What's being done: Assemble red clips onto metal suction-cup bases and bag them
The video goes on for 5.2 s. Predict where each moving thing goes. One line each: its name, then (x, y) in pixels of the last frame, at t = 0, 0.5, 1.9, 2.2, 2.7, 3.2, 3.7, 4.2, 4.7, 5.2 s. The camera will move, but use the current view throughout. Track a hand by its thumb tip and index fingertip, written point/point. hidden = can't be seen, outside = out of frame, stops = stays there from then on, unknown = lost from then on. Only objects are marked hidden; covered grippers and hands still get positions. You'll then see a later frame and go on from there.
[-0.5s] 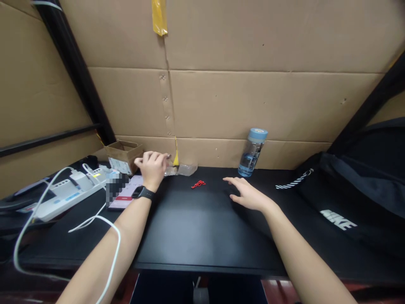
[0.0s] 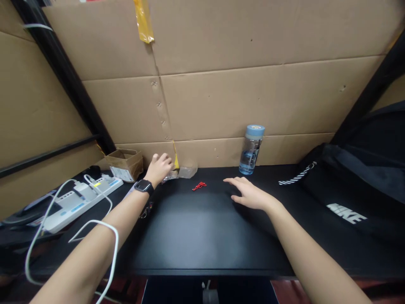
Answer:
small clear plastic bag: hidden hidden hidden (190, 168) (187, 171) (174, 166) (218, 181) (223, 194) stops
round metal suction-cup base: hidden hidden hidden hidden hidden hidden (249, 195) (249, 195) (246, 190) (241, 183)
small red clip: hidden hidden hidden hidden hidden hidden hidden hidden (194, 189) (195, 181)
left hand: (172, 166)/(173, 171) (165, 172)/(169, 171) (193, 175)/(193, 166) (189, 172)/(191, 165) (186, 169)/(183, 169) (177, 159)/(177, 160) (217, 188)/(223, 187) (195, 191)/(196, 183) (190, 192)/(190, 193) (192, 181)/(196, 180)
right hand: (234, 197)/(224, 181) (234, 200)/(224, 185) (238, 197)/(230, 184) (237, 197)/(229, 184) (238, 196)/(231, 184) (244, 196)/(238, 182) (252, 205)/(246, 193) (253, 203)/(248, 194) (250, 197)/(246, 190) (244, 194)/(238, 182)

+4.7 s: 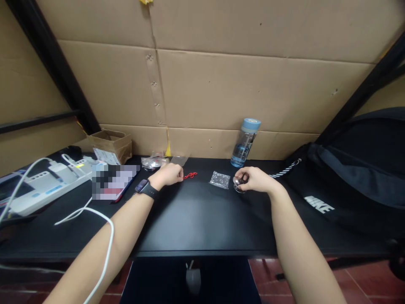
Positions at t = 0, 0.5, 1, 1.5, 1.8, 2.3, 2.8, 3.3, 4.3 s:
round metal suction-cup base: (237, 181) (232, 174) (219, 173) (219, 173) (220, 173) (219, 174) stops
small red clip: (185, 177) (187, 169) (209, 174) (216, 174) (216, 174) (217, 175) (214, 175) stops
left hand: (181, 180)/(181, 181) (184, 169)/(189, 169) (208, 171)/(207, 172) (215, 177)/(216, 175) (215, 174)/(214, 175) (217, 177)/(218, 175) (216, 176)/(217, 177) (215, 178)/(216, 176) (216, 175)/(216, 173)
right hand: (240, 187)/(236, 181) (235, 183)/(230, 173) (219, 183)/(219, 167) (220, 183)/(219, 166) (221, 183)/(220, 166) (221, 185)/(220, 167) (219, 186)/(218, 168) (217, 186)/(216, 169) (216, 183)/(216, 166)

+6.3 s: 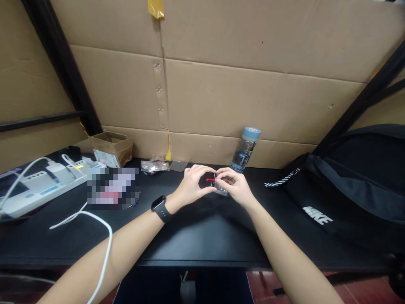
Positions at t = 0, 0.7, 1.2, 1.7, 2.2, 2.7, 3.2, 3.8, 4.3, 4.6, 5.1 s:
round metal suction-cup base: (215, 179) (211, 182) (211, 188) (198, 194) (207, 218) stops
round metal suction-cup base: hidden hidden hidden (239, 195) (237, 193) (238, 193) (235, 186) (214, 181) stops
small red clip: (210, 180) (215, 180) (214, 182) (203, 190) (209, 214) (205, 216) stops
small red clip: hidden hidden hidden hidden hidden (185, 183) (188, 179) (213, 181) (215, 183) (215, 182) (210, 180)
left hand: (217, 190)/(215, 174) (211, 191)/(217, 179) (216, 185)/(214, 192) (204, 192)/(201, 195) (212, 217)/(212, 217) (185, 178)/(185, 175) (185, 177)/(184, 179) (213, 180)/(213, 181) stops
right hand: (217, 181)/(216, 180) (220, 177)/(219, 179) (216, 181)/(216, 182) (233, 174)/(235, 176) (240, 200)/(236, 190) (241, 200)/(235, 190) (239, 193)/(232, 180) (217, 191)/(215, 173) stops

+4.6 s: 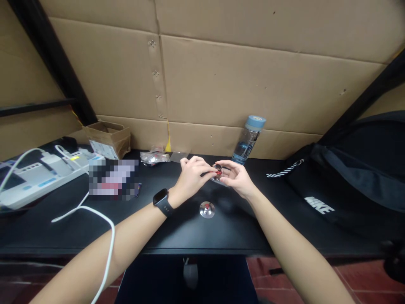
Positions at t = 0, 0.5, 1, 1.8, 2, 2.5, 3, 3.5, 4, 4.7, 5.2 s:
round metal suction-cup base: (207, 209) (207, 209) (207, 209) (207, 209) (207, 209) (207, 209) (207, 209) (208, 210) (207, 209) (207, 169) (205, 171)
round metal suction-cup base: (218, 171) (216, 172) (214, 173) (214, 172) (214, 170) (212, 175) (212, 176) (217, 171) (216, 173) (214, 170) (207, 171)
small red clip: (208, 207) (208, 207) (208, 207) (208, 207) (208, 207) (208, 207) (208, 207) (206, 205) (206, 204) (203, 168) (201, 169)
small red clip: (218, 173) (212, 172) (210, 173) (210, 172) (216, 170) (216, 172) (215, 173) (222, 169) (221, 172) (219, 168) (208, 174)
left hand: (216, 173)/(216, 173) (215, 172)/(215, 173) (214, 172)/(213, 175) (214, 172)/(214, 174) (214, 177)/(213, 162) (213, 183)/(215, 172) (213, 183)/(215, 174) (208, 216)/(208, 204) (208, 202)/(206, 205) (205, 169)/(204, 170) (206, 169)/(205, 168)
right hand: (220, 181)/(218, 164) (218, 182)/(216, 164) (215, 183)/(216, 165) (218, 173)/(217, 173) (219, 172)/(217, 173) (220, 170)/(219, 171) (221, 170)/(219, 173) (226, 166)/(225, 169) (224, 168)/(224, 170) (223, 164)/(223, 167) (211, 172)/(211, 172)

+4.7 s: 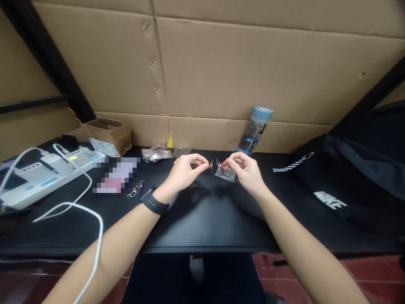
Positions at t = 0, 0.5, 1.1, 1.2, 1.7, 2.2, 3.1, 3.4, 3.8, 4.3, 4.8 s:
small clear plastic bag: (225, 173) (225, 173) (225, 173) (225, 173) (225, 173) (225, 173) (225, 173) (223, 178) (211, 180) (210, 183) (211, 185)
round metal suction-cup base: (211, 165) (209, 167) (220, 165) (220, 165) (209, 160) (214, 161) (233, 156) (234, 157) (227, 170) (224, 180) (220, 183)
round metal suction-cup base: (219, 165) (212, 168) (221, 165) (222, 165) (210, 160) (215, 161) (235, 156) (235, 158) (229, 170) (226, 180) (221, 182)
small red clip: (208, 164) (204, 165) (216, 165) (214, 165) (206, 162) (210, 163) (228, 155) (228, 157) (223, 172) hidden hidden
small red clip: (225, 164) (213, 170) (223, 164) (224, 163) (215, 159) (219, 161) (240, 158) (240, 159) (234, 169) (230, 179) (225, 182)
left hand: (209, 165)/(208, 166) (210, 165)/(209, 164) (222, 175)/(222, 163) (225, 179)/(222, 163) (216, 165)/(217, 159) (219, 169)/(217, 160) (219, 187)/(224, 177) (218, 188)/(221, 185) (214, 191)/(215, 190) (204, 191)/(210, 192) (207, 190)/(213, 183)
right hand: (228, 160)/(228, 162) (215, 168)/(216, 168) (225, 159)/(226, 160) (226, 159)/(227, 160) (215, 171)/(212, 167) (217, 172)/(214, 156) (232, 163)/(232, 150) (233, 165)/(232, 152) (228, 178)/(226, 167) (228, 187)/(223, 180) (223, 189)/(218, 183)

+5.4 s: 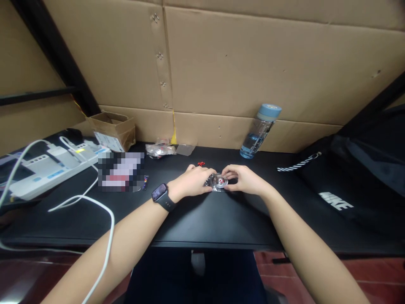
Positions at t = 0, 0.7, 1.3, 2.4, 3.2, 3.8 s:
small clear plastic bag: (216, 182) (212, 181) (210, 180) (209, 181) (206, 190) (203, 188)
round metal suction-cup base: (220, 182) (214, 181) (208, 179) (203, 179) stops
round metal suction-cup base: (221, 182) (216, 180) (209, 178) (205, 178) stops
small red clip: (221, 180) (216, 180) (210, 177) (204, 178) stops
left hand: (212, 188)/(217, 176) (211, 188)/(217, 173) (207, 190)/(213, 168) (203, 188)/(211, 175) (199, 191)/(210, 183) (194, 188)/(194, 183)
right hand: (225, 188)/(222, 178) (220, 184)/(218, 177) (214, 185)/(218, 175) (214, 179)/(212, 181) (224, 187)/(214, 180) (210, 188)/(209, 188)

